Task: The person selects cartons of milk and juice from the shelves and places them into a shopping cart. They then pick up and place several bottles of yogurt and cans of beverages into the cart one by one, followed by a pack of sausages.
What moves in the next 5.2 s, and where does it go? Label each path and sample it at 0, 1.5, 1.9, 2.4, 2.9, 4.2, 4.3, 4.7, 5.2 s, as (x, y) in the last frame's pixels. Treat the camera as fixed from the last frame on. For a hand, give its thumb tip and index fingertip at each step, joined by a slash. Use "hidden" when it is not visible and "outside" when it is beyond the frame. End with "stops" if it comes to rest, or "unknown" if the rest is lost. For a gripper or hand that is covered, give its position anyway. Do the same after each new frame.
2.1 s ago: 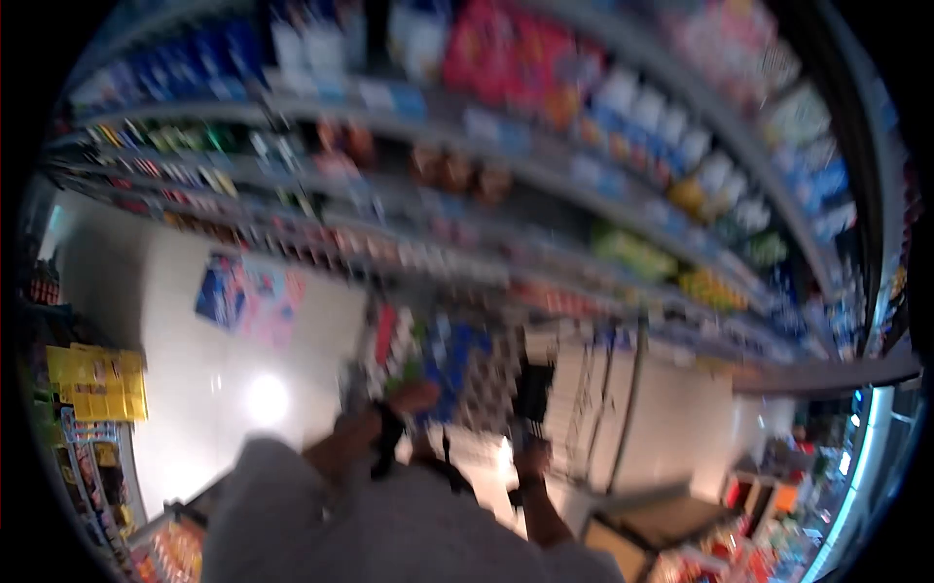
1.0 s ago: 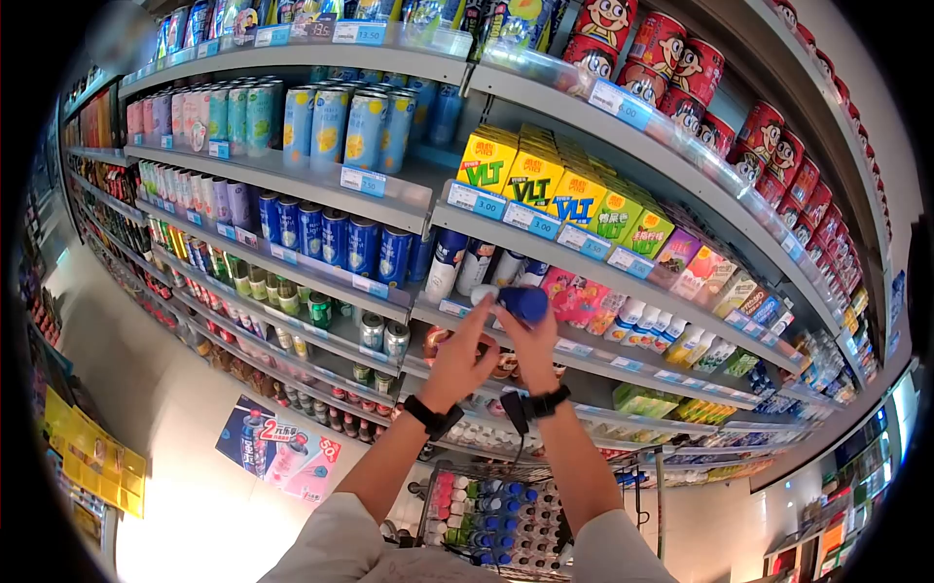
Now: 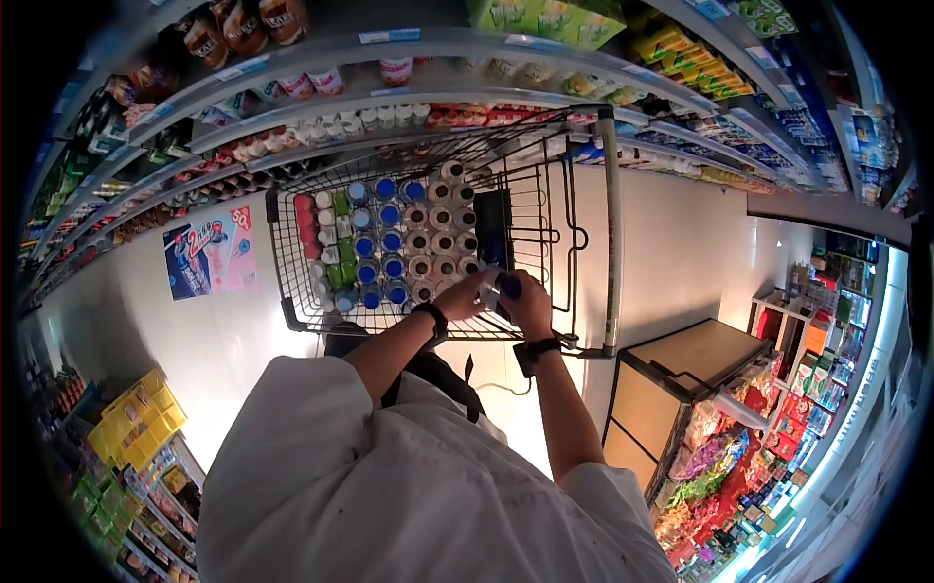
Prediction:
white drink bottle with dark blue top: (499, 289) (494, 274) (492, 274) (491, 279) hidden (480, 270) stops
white drink bottle with dark blue top: hidden hidden hidden hidden hidden (351, 338) (396, 322) (497, 244) (492, 244)
left hand: (481, 302)/(487, 266) (489, 282)/(498, 256) (485, 284)/(494, 266) (341, 252)/(346, 244) unknown
right hand: (504, 292)/(511, 271) (499, 279)/(505, 267) (503, 276)/(503, 265) (495, 285)/(502, 270) (138, 143)/(134, 142) (355, 345)/(355, 318) (400, 330)/(403, 303) (500, 248)/(505, 231) (503, 257)/(505, 241)

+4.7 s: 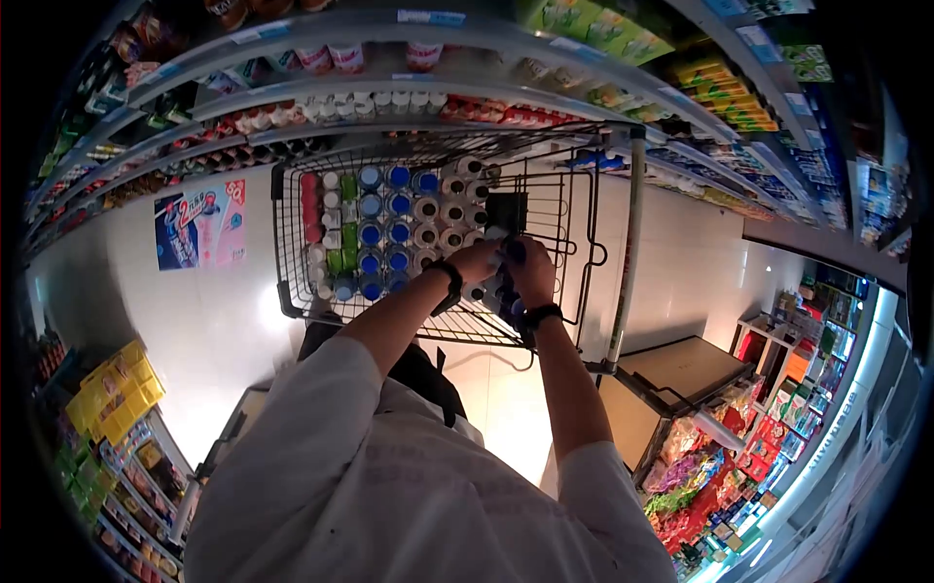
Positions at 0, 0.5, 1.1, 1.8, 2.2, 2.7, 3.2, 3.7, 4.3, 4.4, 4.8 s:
white drink bottle with dark blue top: hidden hidden hidden hidden hidden (406, 322) (509, 218) (501, 217) (511, 214) stops
left hand: (492, 266)/(503, 235) (495, 281)/(502, 252) (249, 206)/(253, 189) unknown
right hand: (510, 253)/(517, 236) (510, 262)/(513, 246) (440, 314)/(442, 295) unknown

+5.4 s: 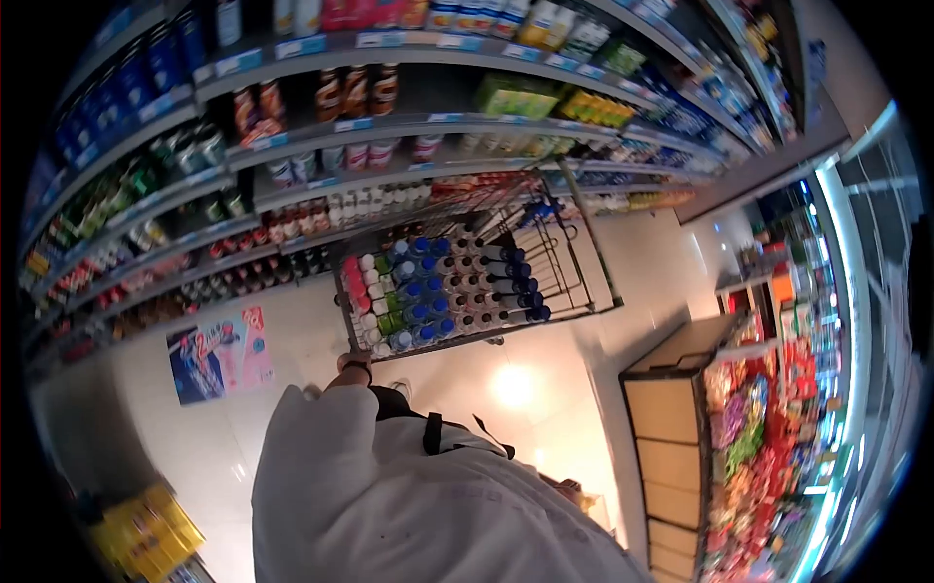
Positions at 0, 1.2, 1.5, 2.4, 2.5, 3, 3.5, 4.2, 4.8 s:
wire shopping cart: (464, 274) (392, 309) (360, 325) (300, 320) (305, 322) (329, 317) stops
dark blue beverage can: (165, 58) (165, 58) (165, 58) (165, 58) (165, 58) (165, 58) (163, 63) (246, 332) (337, 265)
left hand: (364, 361)/(362, 360) (257, 396)/(256, 387) (239, 404)/(238, 404) (188, 387)/(187, 385) (169, 378)/(167, 374) (92, 235)/(94, 233) (103, 257)/(110, 254) (241, 339)/(247, 313) (337, 287)/(338, 262)
right hand: (555, 483)/(547, 482) (471, 432)/(488, 418) (477, 402)/(504, 394) (434, 328)/(435, 333) (435, 329)/(434, 333) (171, 137)/(162, 109) (143, 72)/(147, 45) (234, 335)/(235, 303) (343, 273)/(341, 259)

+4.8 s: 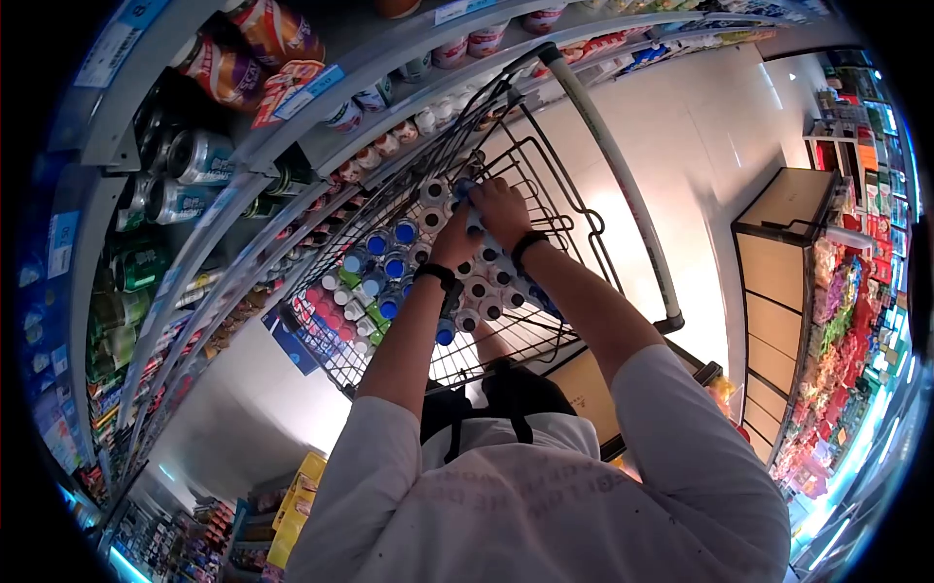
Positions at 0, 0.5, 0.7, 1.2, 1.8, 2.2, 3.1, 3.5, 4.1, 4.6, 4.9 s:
dark blue beverage can: hidden hidden hidden hidden hidden (469, 376) (535, 317) (532, 317) hidden hidden hidden
left hand: (482, 229)/(468, 193) (419, 287)/(414, 267) (351, 319)/(345, 298) (145, 419)/(113, 389) unknown
right hand: (486, 212)/(478, 193) (477, 211)/(474, 193) (470, 261)/(467, 239) unknown

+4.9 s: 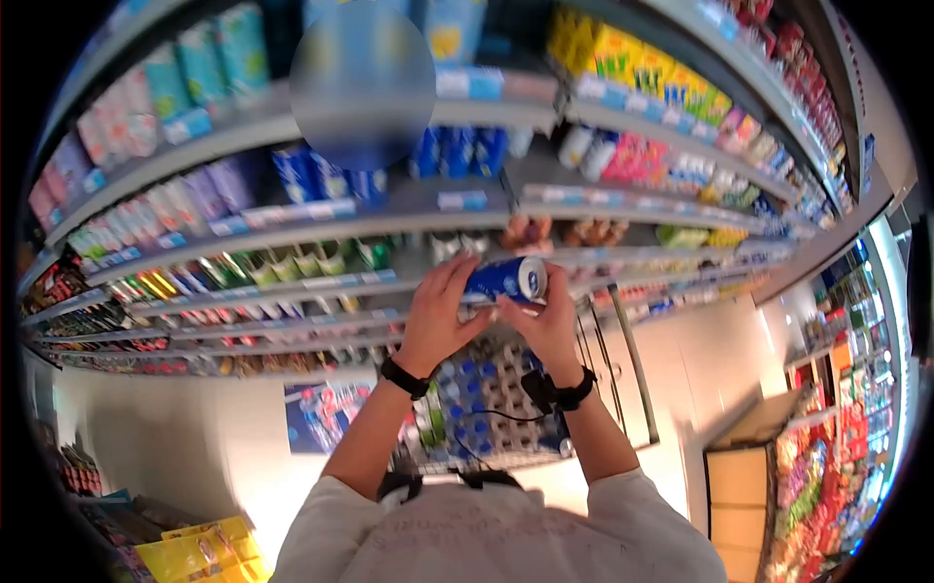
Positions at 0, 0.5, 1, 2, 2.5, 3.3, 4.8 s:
dark blue beverage can: (504, 280) (549, 427) (555, 429) (539, 429) (540, 431) hidden hidden
dark blue beverage can: (368, 178) (368, 178) (368, 178) (368, 178) (368, 178) (370, 167) (543, 418)
left hand: (483, 302)/(472, 254) (534, 431)/(536, 412) (545, 438)/(547, 420) (498, 434)/(497, 426) (439, 395)/(442, 385) (372, 208)/(351, 171) (530, 423)/(536, 406)
right hand: (499, 297)/(528, 259) (555, 436)/(555, 416) (554, 430)/(552, 419) (545, 436)/(541, 422) (542, 439)/(545, 419) (363, 171)/(393, 124) (547, 422)/(542, 403)

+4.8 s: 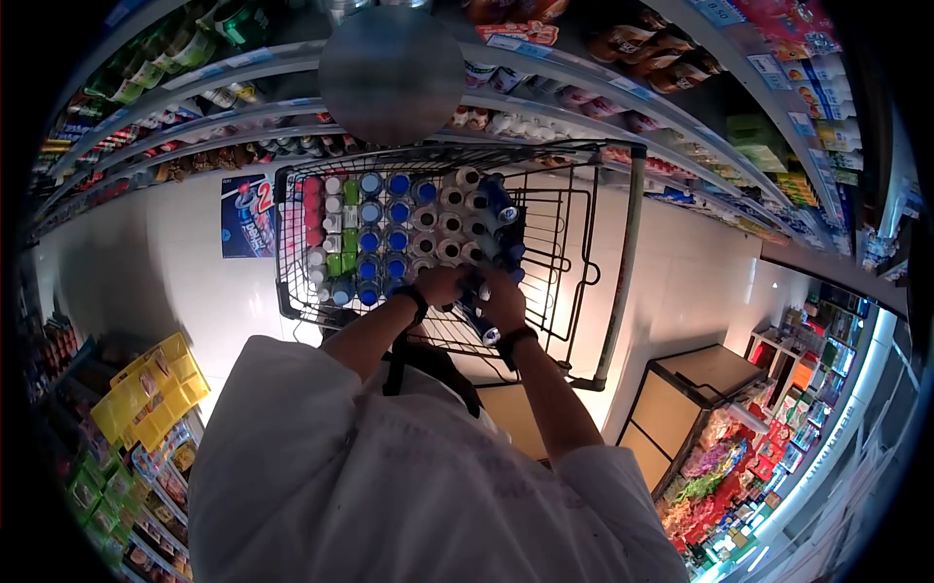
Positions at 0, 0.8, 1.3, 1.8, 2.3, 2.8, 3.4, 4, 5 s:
dark blue beverage can: hidden hidden hidden hidden hidden (383, 344) (476, 258) (480, 258) hidden
left hand: (455, 288)/(473, 265) (415, 288)/(422, 272) (262, 246)/(269, 227) unknown
right hand: (477, 295)/(480, 267) (475, 288)/(476, 259) (456, 279)/(477, 265) unknown

